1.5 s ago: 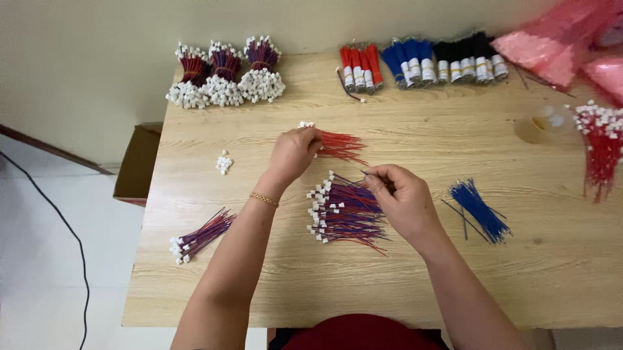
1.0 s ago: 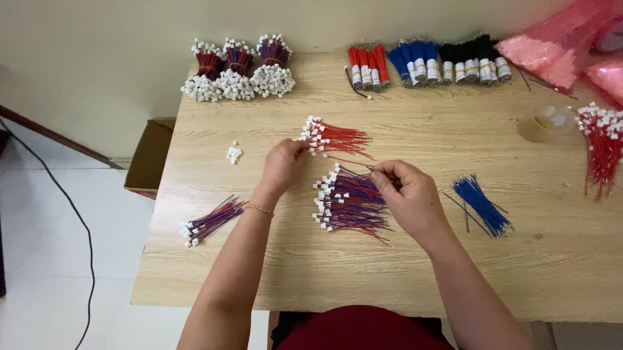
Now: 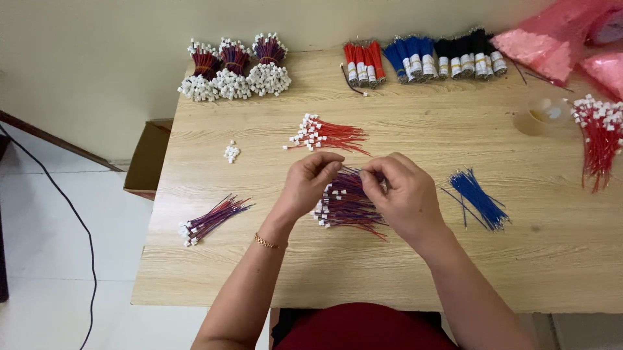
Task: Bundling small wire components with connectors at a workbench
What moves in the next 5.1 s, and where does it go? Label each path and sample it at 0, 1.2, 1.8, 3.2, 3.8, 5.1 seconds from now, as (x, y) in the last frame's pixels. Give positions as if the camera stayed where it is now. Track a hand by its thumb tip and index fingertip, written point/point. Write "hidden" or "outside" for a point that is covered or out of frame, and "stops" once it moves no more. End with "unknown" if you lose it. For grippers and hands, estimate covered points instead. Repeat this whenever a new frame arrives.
bunch of blue wires: hidden hidden hidden (497, 173) (547, 159) (396, 236)
left hand: (338, 165)/(342, 159) (344, 167)/(351, 164) (347, 170)/(353, 167) (405, 210)/(418, 202) (481, 258)/(485, 207) (387, 241)/(383, 226)
right hand: (362, 174)/(363, 172) (363, 177)/(366, 178) (356, 176)/(360, 175) (495, 179)/(494, 180) (548, 166)/(534, 159) (399, 237)/(393, 246)

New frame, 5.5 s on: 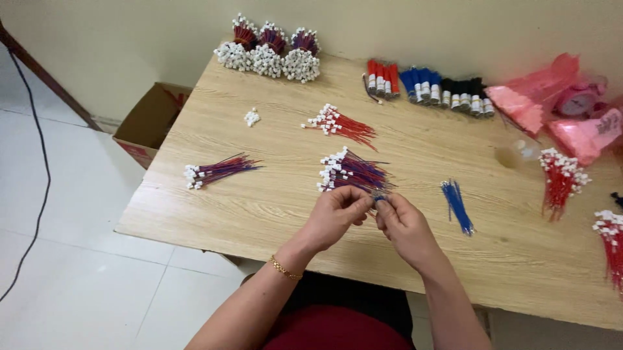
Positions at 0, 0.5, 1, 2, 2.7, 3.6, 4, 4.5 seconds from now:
bunch of blue wires: (380, 199) (393, 180) (379, 136) (391, 143) (388, 146) (382, 141) (407, 127) (391, 141)
red wire with white connector: (311, 127) (311, 127) (311, 127) (311, 127) (311, 127) (311, 127) (311, 127) (316, 109)
left hand: (371, 201)/(369, 201) (343, 156)/(343, 147) (332, 131)/(332, 128) (357, 146)/(362, 143) (359, 145)/(363, 144) (352, 150)/(354, 148) (308, 124)/(301, 117) (307, 106)/(301, 102)
right hand: (382, 202)/(375, 209) (384, 178)/(378, 177) (368, 141)/(371, 141) (382, 144)/(385, 142) (381, 145)/(382, 146) (378, 140)/(373, 150) (407, 127)/(400, 135) (378, 141)/(378, 141)

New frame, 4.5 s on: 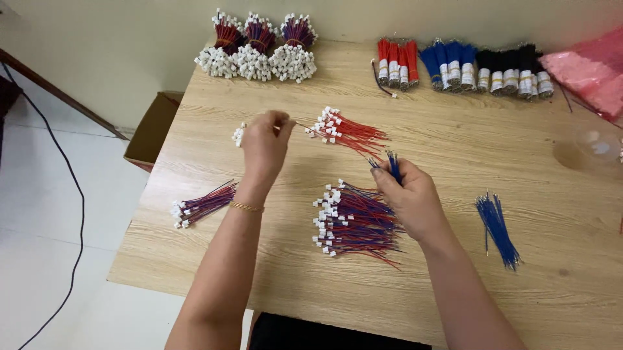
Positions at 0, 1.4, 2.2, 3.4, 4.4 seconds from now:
bunch of blue wires: (394, 169) (398, 186) (392, 187) (432, 163) (394, 187)
red wire with white connector: (304, 125) (361, 182) (362, 183) hidden hidden
red wire with white connector: hidden (322, 161) (322, 161) (317, 159) (343, 173)
left hand: (293, 123)/(286, 118) (352, 172)/(361, 174) (355, 175)/(363, 175) (314, 175)/(309, 166) (323, 163)/(332, 155)
right hand: (376, 170)/(378, 169) (378, 184)/(381, 183) (374, 188)/(379, 186) (426, 164)/(415, 171) (369, 190)/(372, 186)

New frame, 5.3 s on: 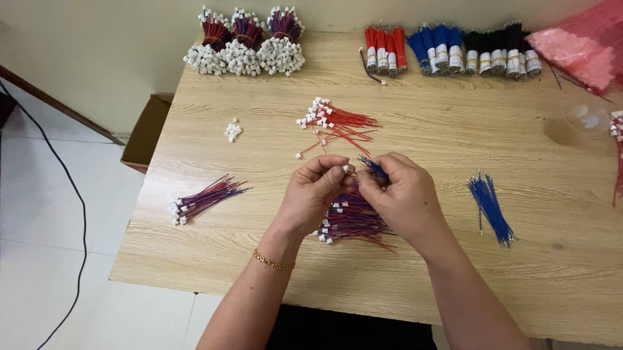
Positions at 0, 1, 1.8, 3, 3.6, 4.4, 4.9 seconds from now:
bunch of blue wires: (376, 170) (368, 174) (380, 161) (388, 171) (386, 171) (421, 147) (411, 147)
red wire with white connector: (311, 147) (311, 147) (306, 144) (359, 172) (362, 175) (361, 171) hidden
left hand: (341, 169)/(346, 161) (347, 176)/(350, 169) (295, 151)/(291, 148) (349, 161)/(359, 162) (351, 163)/(361, 165) (346, 161)/(346, 159) (332, 151)/(328, 143)
right hand: (361, 173)/(366, 172) (354, 174)/(360, 175) (374, 165)/(373, 164) (369, 170)/(372, 171) (368, 176)/(371, 173) (412, 146)/(398, 151) (407, 146)/(399, 152)

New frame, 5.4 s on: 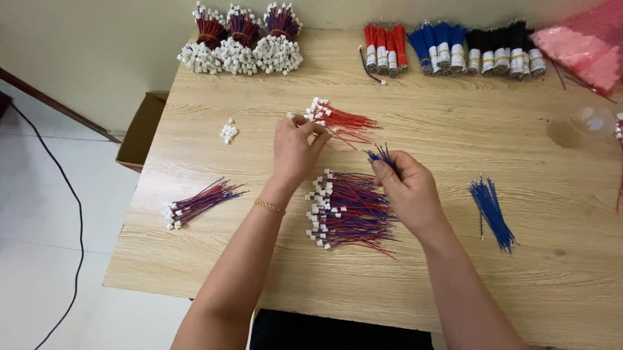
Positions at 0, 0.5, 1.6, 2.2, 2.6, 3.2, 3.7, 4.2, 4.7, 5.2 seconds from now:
bunch of blue wires: (386, 160) (385, 165) (370, 176) (373, 181) (374, 179) (374, 182) (365, 181) (416, 145) (386, 165) (378, 176)
red wire with white connector: (321, 130) (320, 150) (311, 158) (349, 177) (347, 175) (350, 180) (351, 182) hidden hidden hidden
left hand: (327, 137)/(324, 134) (297, 150)/(302, 133) (309, 161)/(315, 152) (342, 177)/(348, 175) (337, 174)/(344, 168) (341, 179)/(347, 172) (346, 180)/(350, 173) (317, 150)/(315, 142) (319, 140)/(318, 135) (348, 172)/(350, 164)
right hand: (378, 161)/(374, 164) (377, 165)/(374, 169) (359, 176)/(355, 178) (355, 183)/(354, 182) (362, 176)/(363, 178) (362, 181)/(364, 185) (359, 182)/(359, 181) (414, 150)/(403, 157) (373, 167)/(373, 168) (361, 176)/(361, 177)

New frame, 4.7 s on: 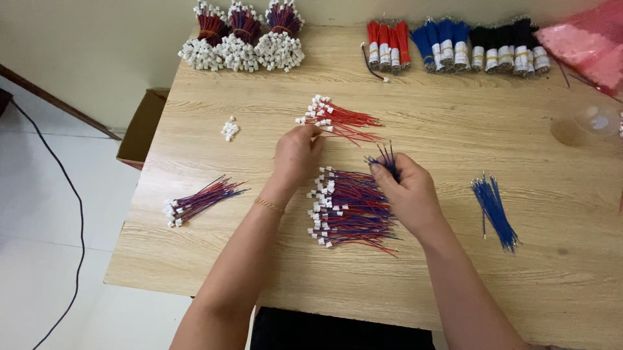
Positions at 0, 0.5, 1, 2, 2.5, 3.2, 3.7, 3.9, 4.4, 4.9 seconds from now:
bunch of blue wires: (388, 165) (381, 176) (385, 177) (368, 182) (431, 141) (395, 164) (395, 170) (394, 170) (393, 181) (384, 184)
red wire with white connector: hidden hidden hidden hidden hidden (340, 132) (337, 126) (339, 127) (367, 174) (354, 176)
left hand: (321, 139)/(319, 134) (350, 173)/(352, 164) (343, 172)/(348, 165) (349, 178)/(353, 172) (322, 152)/(324, 143) (332, 132)/(334, 125) (330, 130)/(337, 124) (336, 135)/(343, 127) (362, 175)/(362, 169) (347, 177)/(350, 162)
right hand: (376, 167)/(376, 168) (363, 177)/(364, 177) (369, 176)/(371, 177) (358, 185)/(366, 180) (420, 145)/(407, 150) (383, 163)/(381, 165) (381, 168)/(380, 171) (380, 168)/(378, 170) (372, 182)/(375, 175) (372, 182)/(375, 178)

